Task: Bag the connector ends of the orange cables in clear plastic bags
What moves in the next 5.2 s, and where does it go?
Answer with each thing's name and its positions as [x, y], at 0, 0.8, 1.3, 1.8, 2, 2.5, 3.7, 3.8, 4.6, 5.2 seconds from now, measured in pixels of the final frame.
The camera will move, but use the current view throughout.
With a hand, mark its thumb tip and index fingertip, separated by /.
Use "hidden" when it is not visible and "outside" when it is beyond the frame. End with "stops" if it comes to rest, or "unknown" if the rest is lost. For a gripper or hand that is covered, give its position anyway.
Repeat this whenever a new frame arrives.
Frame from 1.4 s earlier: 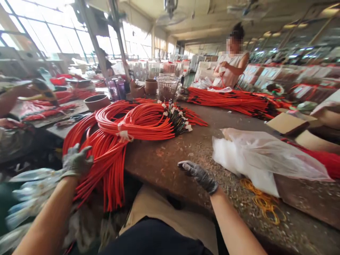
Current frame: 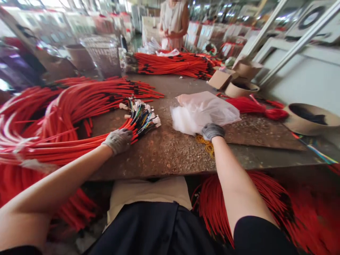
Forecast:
tied bundle of orange cables: [58, 150] [89, 148] stops
orange cable with connectors: hidden [112, 161] [112, 161] [114, 160] [116, 160] [114, 159] [105, 164] [112, 168] [113, 166] [108, 165]
small clear plastic bag: hidden [184, 141] [185, 142] [178, 145] [188, 143] [185, 144] [159, 151] [166, 146] [160, 142] [152, 131]
yellow rubber band: hidden hidden hidden hidden hidden hidden hidden hidden [194, 140] [169, 138]
left hand: [128, 143]/[131, 141] [170, 149]/[162, 144] [167, 150]/[168, 146] [167, 151]/[166, 148] [164, 150]/[163, 155] [166, 155]/[169, 156] [159, 158]/[158, 159] [163, 159]/[161, 161] [159, 153]/[159, 150] [158, 142]/[154, 141]
right hand: [200, 130]/[204, 131] [176, 143]/[177, 147] [177, 147]/[178, 154] [185, 136]/[174, 138] [199, 134]/[192, 134] [194, 132]/[184, 131] [161, 148]/[163, 145] [169, 148]/[171, 146] [190, 140]/[190, 141] [172, 136]/[174, 139]

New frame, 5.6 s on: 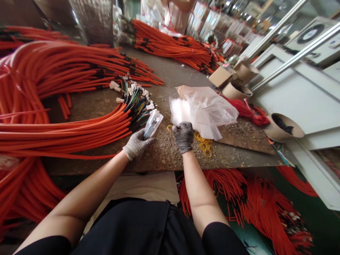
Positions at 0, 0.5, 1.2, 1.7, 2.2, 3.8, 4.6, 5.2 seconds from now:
orange cable with connectors: [96, 157] [92, 157] [93, 155] [96, 158] hidden [94, 168] stops
orange cable with connectors: hidden hidden hidden hidden hidden [108, 155] [99, 162] [100, 160]
small clear plastic bag: [152, 124] [153, 124] [164, 133] [156, 125] hidden [155, 176] stops
small clear plastic bag: hidden hidden hidden hidden hidden [172, 140] [169, 133] [158, 124]
yellow rubber band: [170, 128] [166, 130] [159, 135] hidden hidden hidden hidden [156, 175]
right hand: [175, 125]/[175, 129] [159, 133]/[159, 136] [161, 144]/[155, 136] [153, 137]/[147, 137] [167, 136]/[170, 138] [187, 131]/[173, 128] [158, 148]/[161, 143] [165, 134]/[163, 131]

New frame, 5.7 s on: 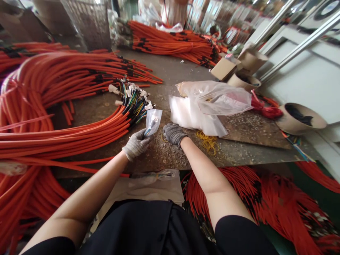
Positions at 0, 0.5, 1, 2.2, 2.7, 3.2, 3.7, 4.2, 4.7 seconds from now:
orange cable with connectors: [96, 161] [95, 164] [95, 163] [90, 165] [91, 164] [95, 165] [108, 159] [108, 159] hidden
orange cable with connectors: hidden hidden hidden hidden hidden hidden [97, 137] [99, 154] [94, 165]
small clear plastic bag: [152, 123] [153, 124] [153, 125] [160, 123] [166, 118] [185, 182] [165, 147] stops
small clear plastic bag: hidden hidden hidden hidden hidden hidden [181, 110] [189, 126] [178, 136]
yellow rubber band: hidden hidden [163, 129] [153, 134] [154, 138] [155, 142] [155, 145] hidden hidden
left hand: [155, 138]/[153, 136] [156, 138]/[154, 135] [158, 140]/[155, 133] [149, 133]/[146, 125] [155, 146]/[153, 140] [163, 185]/[164, 184] [140, 128]/[138, 125] [166, 132]/[158, 126] [164, 139]/[159, 135]
right hand: [164, 134]/[164, 133] [164, 135]/[164, 132] [165, 137]/[163, 131] [156, 134]/[146, 146] [167, 110]/[155, 113] [170, 121]/[174, 121] [181, 109]/[181, 114] [183, 128]/[186, 139] [189, 126]/[183, 123]

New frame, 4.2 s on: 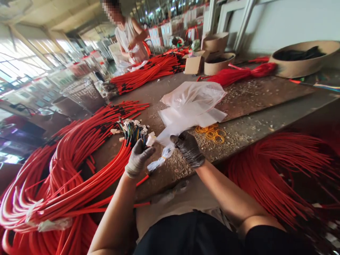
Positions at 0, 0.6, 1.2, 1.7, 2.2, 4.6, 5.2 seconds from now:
orange cable with connectors: [109, 186] [110, 196] hidden hidden [121, 191] hidden [116, 209]
small clear plastic bag: [173, 131] [173, 143] [165, 139] [150, 141] [154, 144] [164, 168] [174, 194]
yellow rubber band: hidden hidden hidden hidden hidden [158, 151] [175, 194]
left hand: [155, 146]/[150, 143] [160, 152]/[156, 150] unknown
right hand: [169, 135]/[177, 143] [174, 131]/[169, 131] [153, 159]/[154, 156] [144, 149]/[149, 147] [188, 154]/[189, 154] [147, 161]/[148, 163] [169, 121]/[173, 123]

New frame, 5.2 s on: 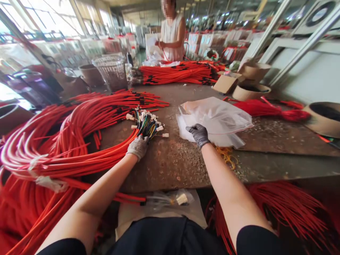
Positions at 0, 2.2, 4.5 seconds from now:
orange cable with connectors: [112, 157] [120, 172] [107, 172]
small clear plastic bag: [189, 127] [177, 149] [165, 149]
left hand: [146, 144]/[146, 140] [162, 152]/[163, 146] [156, 154]/[155, 161]
right hand: [188, 128]/[191, 131] [168, 159]/[169, 156] unknown

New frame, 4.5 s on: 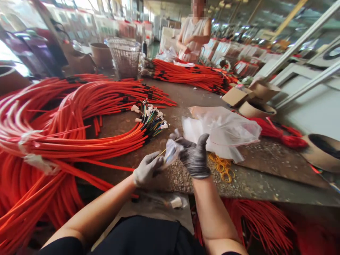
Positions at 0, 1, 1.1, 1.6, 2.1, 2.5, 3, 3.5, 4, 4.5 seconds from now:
orange cable with connectors: [109, 165] [134, 176] stops
orange cable with connectors: hidden [111, 148] [113, 146] [131, 159] [133, 164] [135, 162] [124, 173] [128, 174] [123, 172] [123, 176]
small clear plastic bag: [171, 151] [172, 194] stops
small clear plastic bag: hidden [217, 145] [216, 143] [198, 147] [196, 161] [212, 162] [199, 157] [201, 162] [188, 158] [188, 158]
left hand: [161, 154]/[157, 161] [147, 140]/[147, 137] [149, 140]/[147, 137] [191, 145]/[184, 145] [192, 163]/[185, 156] [189, 165]/[189, 161] [175, 154]/[173, 154] [181, 155]/[179, 152] [174, 168]/[176, 155] [175, 168]/[173, 166]

